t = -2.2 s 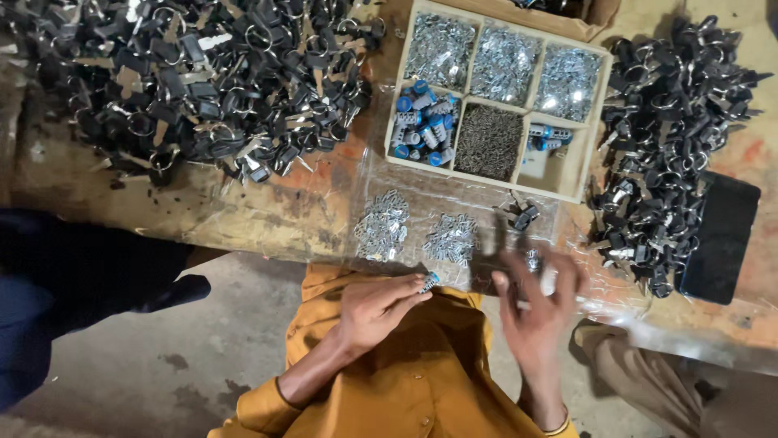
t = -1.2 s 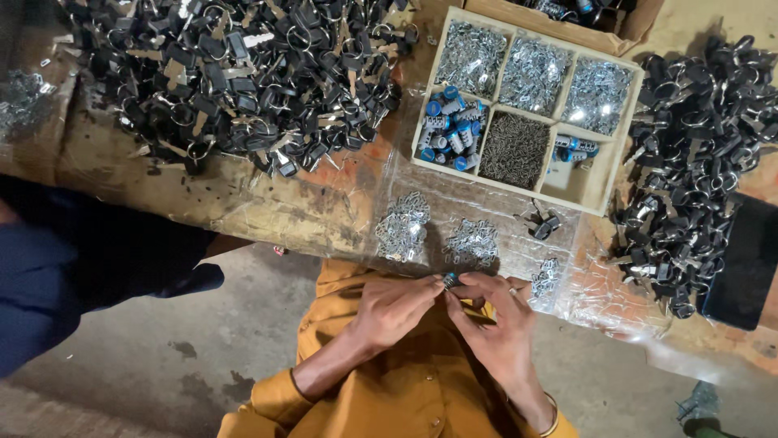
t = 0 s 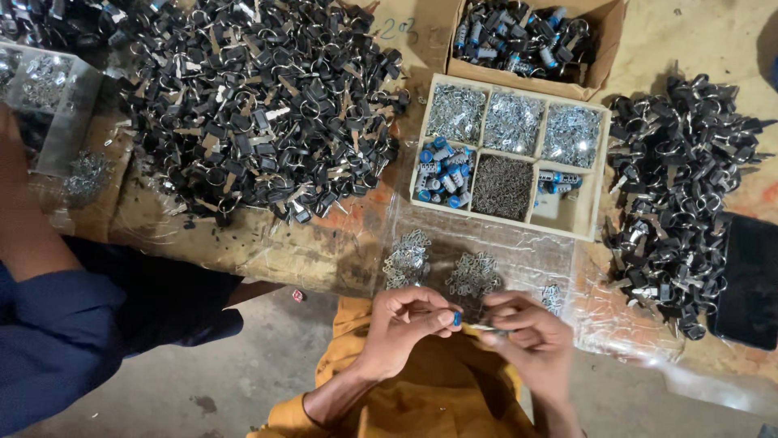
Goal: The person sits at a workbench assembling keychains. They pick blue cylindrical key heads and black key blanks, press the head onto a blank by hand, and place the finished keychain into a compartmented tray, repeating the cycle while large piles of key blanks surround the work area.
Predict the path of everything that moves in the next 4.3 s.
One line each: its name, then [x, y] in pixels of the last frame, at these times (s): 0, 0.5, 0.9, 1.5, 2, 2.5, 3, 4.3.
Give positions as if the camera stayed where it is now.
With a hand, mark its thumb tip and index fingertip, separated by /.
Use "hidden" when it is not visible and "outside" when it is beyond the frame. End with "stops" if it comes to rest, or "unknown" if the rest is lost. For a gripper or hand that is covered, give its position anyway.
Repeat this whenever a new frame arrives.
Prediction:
blue-capped lock cylinder: [453, 319] [432, 310] [418, 308] hidden hidden hidden hidden hidden
black-headed keys on a ring: [501, 328] [499, 321] [459, 319] hidden hidden hidden hidden hidden
black-headed keys on a ring: hidden hidden hidden hidden hidden hidden [652, 120] [542, 182]
left hand: [446, 314]/[448, 310] [422, 306]/[388, 304] [411, 307]/[377, 306] [412, 274]/[400, 261] [348, 216]/[333, 208] [350, 219]/[335, 211] [383, 247]/[369, 235] [494, 128]/[502, 108]
right hand: [481, 331]/[493, 317] [475, 321]/[478, 297] [439, 326]/[434, 314] outside [594, 173]/[594, 138] [609, 157]/[628, 132] [620, 90]/[630, 93] [518, 226]/[516, 198]

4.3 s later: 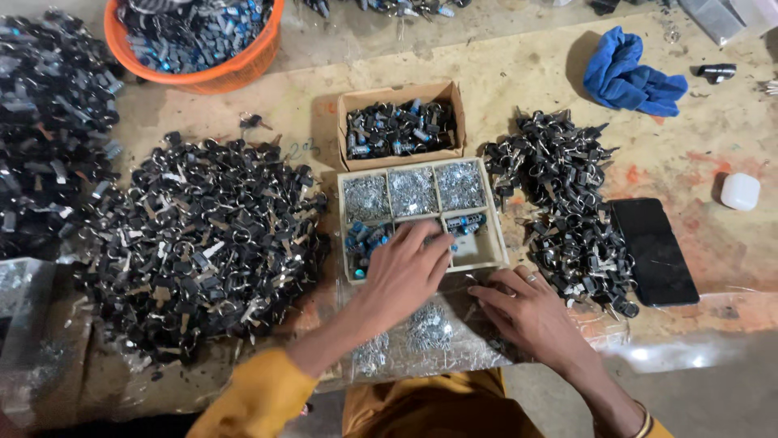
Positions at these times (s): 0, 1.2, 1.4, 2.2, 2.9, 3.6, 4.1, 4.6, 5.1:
blue-capped lock cylinder: hidden [375, 227] [400, 223] [415, 219] [429, 212] [419, 221] [417, 225] [413, 222] [420, 217]
black-headed keys on a ring: [486, 285] [458, 265] [456, 261] [445, 239] stops
left hand: [447, 255]/[447, 242] [383, 236]/[386, 216] [398, 234]/[399, 214] [411, 233]/[409, 211] [426, 227]/[421, 211] [422, 228]/[417, 212] [413, 231]/[412, 216] stops
right hand: [486, 310]/[478, 292] [485, 284]/[487, 265] [449, 248]/[449, 239] [430, 213]/[424, 204] [446, 222]/[443, 205] [432, 217]/[427, 203] [433, 224]/[422, 208] [431, 222]/[416, 209] [444, 208]/[446, 196]

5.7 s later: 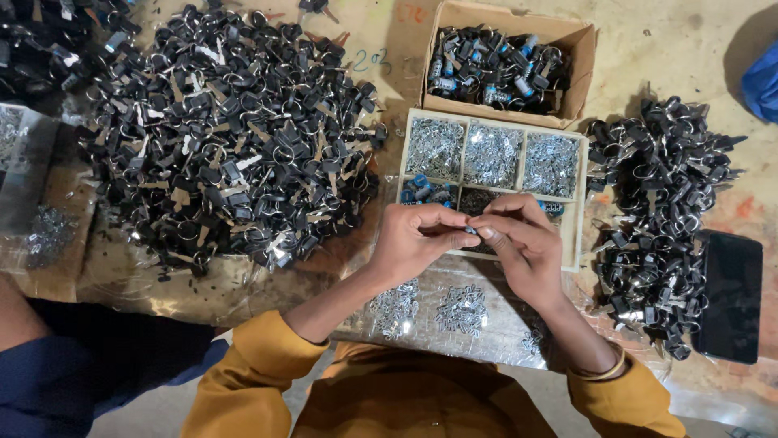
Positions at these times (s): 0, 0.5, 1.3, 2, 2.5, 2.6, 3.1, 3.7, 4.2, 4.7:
right hand: [483, 231]/[475, 220] [497, 226]/[499, 215] [499, 225]/[488, 206] [494, 222]/[497, 214] [498, 217]/[506, 211] [501, 218]/[506, 210] [488, 225]/[489, 216] [490, 235]/[483, 217] [495, 230]/[490, 215] [497, 228]/[491, 213]

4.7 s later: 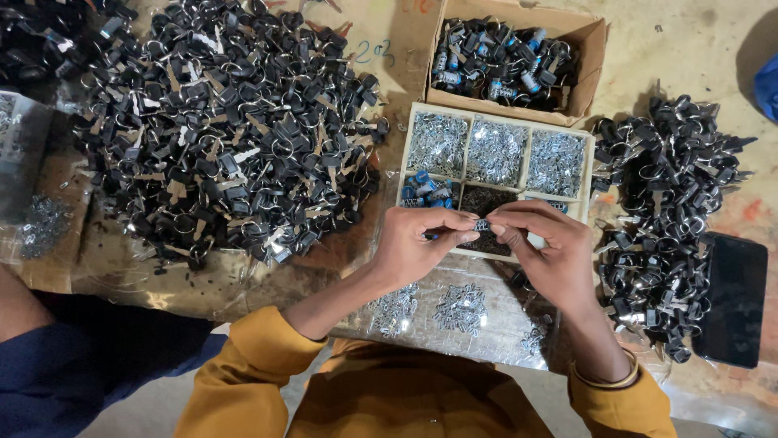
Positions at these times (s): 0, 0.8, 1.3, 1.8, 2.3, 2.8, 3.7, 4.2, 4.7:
blue-capped lock cylinder: [481, 225] [488, 223] [485, 218] [477, 243] [458, 372] [438, 356] [444, 345] stops
black-headed keys on a ring: [523, 283] [523, 283] [533, 279] [558, 295] [530, 282] [525, 287] stops
left hand: [469, 233]/[471, 221] [475, 232]/[478, 221] [472, 227]/[472, 215] [466, 251]/[466, 238] [446, 380]/[443, 370] [430, 365]/[427, 353] [436, 356]/[432, 343] stops
right hand: [498, 229]/[492, 214] [507, 214]/[503, 205] [528, 287]/[547, 273] [550, 293]/[556, 305] [533, 300]/[537, 287] [496, 370]/[512, 343] [479, 358]/[477, 350] [463, 358]/[476, 347] [455, 361]/[457, 345]

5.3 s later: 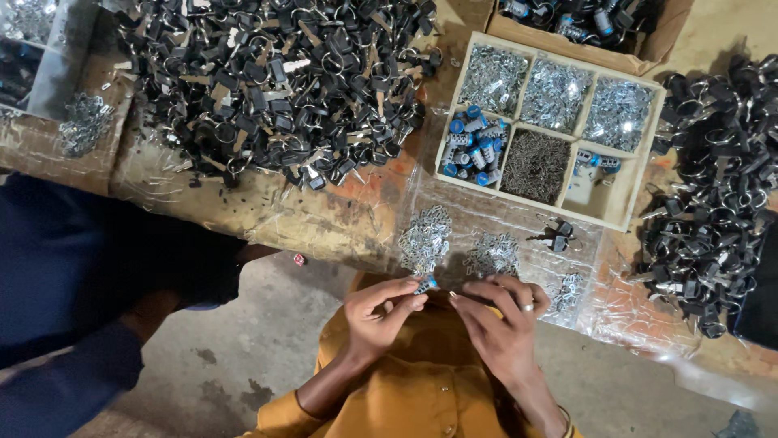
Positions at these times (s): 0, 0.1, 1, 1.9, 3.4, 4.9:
blue-capped lock cylinder: [427, 285] [438, 290] [468, 311] [461, 299] [452, 290] [455, 291]
left hand: [417, 299]/[413, 286] [429, 303]/[427, 291] [455, 323]/[458, 314] [451, 311]/[449, 298] [435, 303]/[437, 289] [445, 304]/[446, 289]
right hand: [456, 307]/[455, 296] [470, 307]/[475, 299] [475, 326]/[480, 317] [498, 320]/[500, 314] [455, 306]/[468, 294] [470, 307]/[468, 293]

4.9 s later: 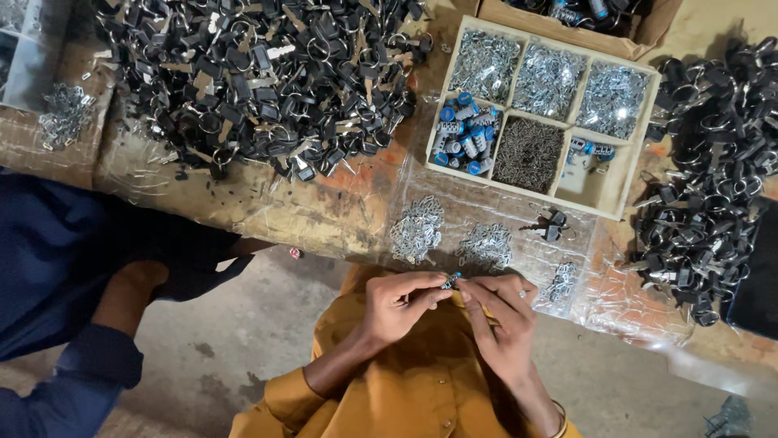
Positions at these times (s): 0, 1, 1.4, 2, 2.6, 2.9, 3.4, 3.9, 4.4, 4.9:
blue-capped lock cylinder: [451, 281] [457, 292] [457, 291] [458, 289] [465, 288] [469, 298] [468, 313] [467, 309] [461, 315] [457, 304]
left hand: [441, 294]/[441, 278] [445, 302]/[445, 289] [445, 303]/[445, 289] [450, 301]/[449, 285] [448, 301]/[452, 292] [457, 313]/[455, 302] [458, 325]/[464, 309] [458, 312]/[466, 299] [454, 315]/[447, 303] [449, 302]/[411, 292]
right hand: [465, 297]/[464, 282] [503, 320]/[546, 286] [508, 313]/[520, 291] [485, 304]/[488, 298] [467, 308]/[486, 300] [473, 317]/[486, 286] [467, 329]/[472, 308] [468, 322]/[480, 302] [469, 327]/[468, 305] [552, 244]/[565, 225]

